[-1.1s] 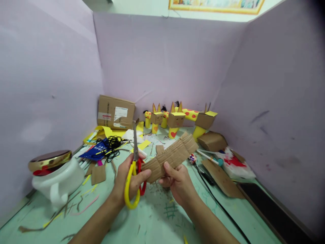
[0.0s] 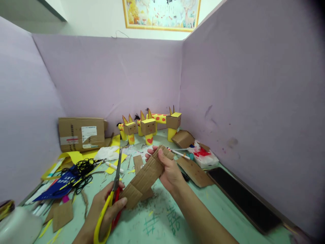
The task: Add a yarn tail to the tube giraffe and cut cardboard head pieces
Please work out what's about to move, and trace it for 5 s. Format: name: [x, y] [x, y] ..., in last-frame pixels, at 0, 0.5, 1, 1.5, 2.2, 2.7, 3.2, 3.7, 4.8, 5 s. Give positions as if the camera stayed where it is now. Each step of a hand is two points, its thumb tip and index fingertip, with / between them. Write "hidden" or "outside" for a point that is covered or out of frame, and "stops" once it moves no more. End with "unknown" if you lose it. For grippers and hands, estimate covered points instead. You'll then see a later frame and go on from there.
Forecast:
red and yellow scissors: [114, 197] [103, 191] [77, 209] stops
wide corrugated cardboard strip: [146, 178] [141, 192] [135, 205] [132, 222] [128, 208] [111, 219] [126, 206] [118, 224] [114, 193] [113, 193]
left hand: [127, 194]/[122, 190] [104, 188]/[100, 183] [141, 199]/[138, 209] [145, 202]/[145, 204] [138, 197]/[138, 194] [123, 190]/[124, 201] [118, 182]/[123, 176] [105, 181]/[108, 186] [114, 182]/[112, 174] [112, 182]/[109, 172]
right hand: [160, 148]/[156, 148] [150, 156]/[148, 156] [135, 172]/[128, 172] [142, 165]/[136, 171] [149, 157]/[142, 164] [135, 193]/[119, 193] [122, 203]/[121, 201] [115, 221]/[115, 218] [124, 217]/[126, 214] [125, 217]/[129, 216]

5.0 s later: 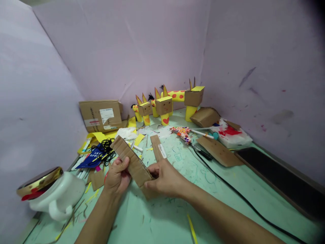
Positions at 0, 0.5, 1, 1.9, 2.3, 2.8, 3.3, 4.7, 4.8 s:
red and yellow scissors: [107, 179] [107, 179] [107, 179] [107, 179] [107, 179] [107, 179] [107, 179] [115, 162] [110, 156]
wide corrugated cardboard strip: [135, 166] [135, 167] [135, 167] [144, 167] [143, 163] [154, 156] [158, 148] [167, 140] [168, 138]
left hand: [133, 157]/[128, 148] [133, 157]/[128, 149] [133, 157]/[128, 151] [136, 157]/[144, 165] [141, 169]/[142, 170] [143, 165]/[147, 173] [150, 174]/[143, 183] [114, 169]/[115, 158] [116, 162]/[112, 154]
right hand: [148, 186]/[151, 186] [148, 186]/[151, 185] [148, 186]/[149, 185] [165, 153]/[154, 151] [164, 146]/[166, 134] [148, 159]/[148, 156] [149, 155]/[151, 151] [161, 143]/[163, 138] [163, 142]/[164, 137]

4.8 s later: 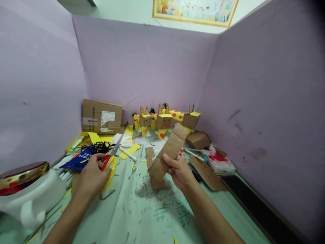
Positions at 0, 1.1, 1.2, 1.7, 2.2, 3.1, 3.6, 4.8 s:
red and yellow scissors: [110, 159] [111, 172] [107, 172] stops
wide corrugated cardboard strip: [168, 152] [154, 166] [146, 172] [127, 162] [126, 160] [152, 204] [131, 173] [138, 179]
plain creased cardboard strip: hidden [157, 161] [153, 167] [157, 154] [163, 166] [162, 157] [162, 157] [156, 170]
left hand: [110, 167]/[107, 158] [115, 170]/[111, 165] [126, 167]/[125, 163] [126, 161]/[124, 163] [126, 165]/[124, 162] [152, 200]/[149, 200] [130, 169]/[127, 165] [134, 175]/[133, 173]
right hand: [163, 155]/[163, 151] [150, 172]/[148, 166] [147, 178]/[143, 168] [156, 162]/[154, 160] [161, 164]/[162, 160] [166, 166]/[165, 171] [177, 237]/[171, 234] [160, 183]/[158, 159]

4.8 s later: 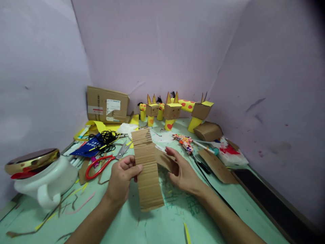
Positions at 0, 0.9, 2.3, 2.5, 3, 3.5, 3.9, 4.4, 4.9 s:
wide corrugated cardboard strip: [147, 169] [155, 180] [140, 161] [141, 160] [153, 192] [154, 193] [167, 197] [168, 199] [168, 200]
plain creased cardboard strip: [165, 160] [159, 156] stops
narrow cardboard strip with white label: hidden [129, 125] [113, 141] stops
left hand: [143, 165]/[141, 162] [154, 179]/[152, 181] [138, 161]/[134, 157] [140, 160]/[136, 157] [149, 175]/[145, 167] [150, 176]/[151, 177] [152, 206]/[166, 195] [157, 206]/[163, 207] [158, 209]/[163, 213]
right hand: [168, 173]/[166, 149] [140, 127]/[145, 121] [177, 172]/[170, 173] unknown

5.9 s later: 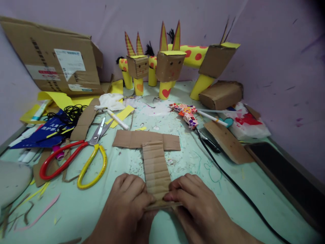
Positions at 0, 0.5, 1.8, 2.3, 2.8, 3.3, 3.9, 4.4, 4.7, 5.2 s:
wide corrugated cardboard strip: [158, 180] [158, 176] [158, 179] [163, 195] [165, 201] [172, 208] [175, 217] [177, 219] [176, 217] [167, 194]
left hand: [150, 202]/[155, 208] [152, 195]/[153, 207] [150, 159]/[147, 145] [148, 166]/[149, 167] [148, 166]/[151, 166] [152, 172]/[154, 172] [154, 178]/[153, 183] [152, 180]/[151, 187] [148, 181]/[148, 188] [149, 181]/[148, 188]
right hand: [176, 202]/[166, 202] [172, 194]/[169, 202] [172, 204]/[170, 201] [184, 214]/[154, 185] [187, 175]/[170, 154] [169, 171]/[158, 154] [178, 178]/[165, 169] [177, 177]/[165, 169] [212, 214]/[189, 201] [175, 205]/[187, 213]

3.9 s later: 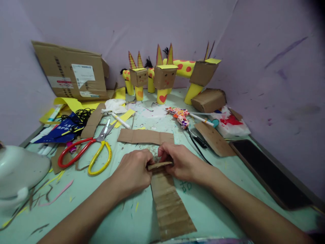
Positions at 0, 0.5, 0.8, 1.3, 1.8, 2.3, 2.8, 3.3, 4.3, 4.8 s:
wide corrugated cardboard strip: [168, 197] [168, 199] [168, 197] [161, 179] [160, 178] [161, 179] [160, 177] [175, 176] [159, 186] [161, 198]
left hand: [151, 168]/[150, 171] [149, 169]/[148, 174] [146, 170]/[146, 174] [147, 169]/[146, 174] [148, 168]/[146, 172] [149, 172]/[146, 175] [151, 170]/[154, 171] [147, 151]/[152, 140] [154, 172]/[161, 170] [145, 168]/[147, 169]
right hand: [171, 167]/[160, 160] [170, 167]/[160, 160] [196, 192]/[177, 180] [167, 187]/[177, 194] [169, 189]/[178, 195] [168, 189]/[177, 192] [173, 194]/[168, 185] [199, 173]/[189, 158] [167, 171]/[162, 166] [169, 169]/[165, 165]

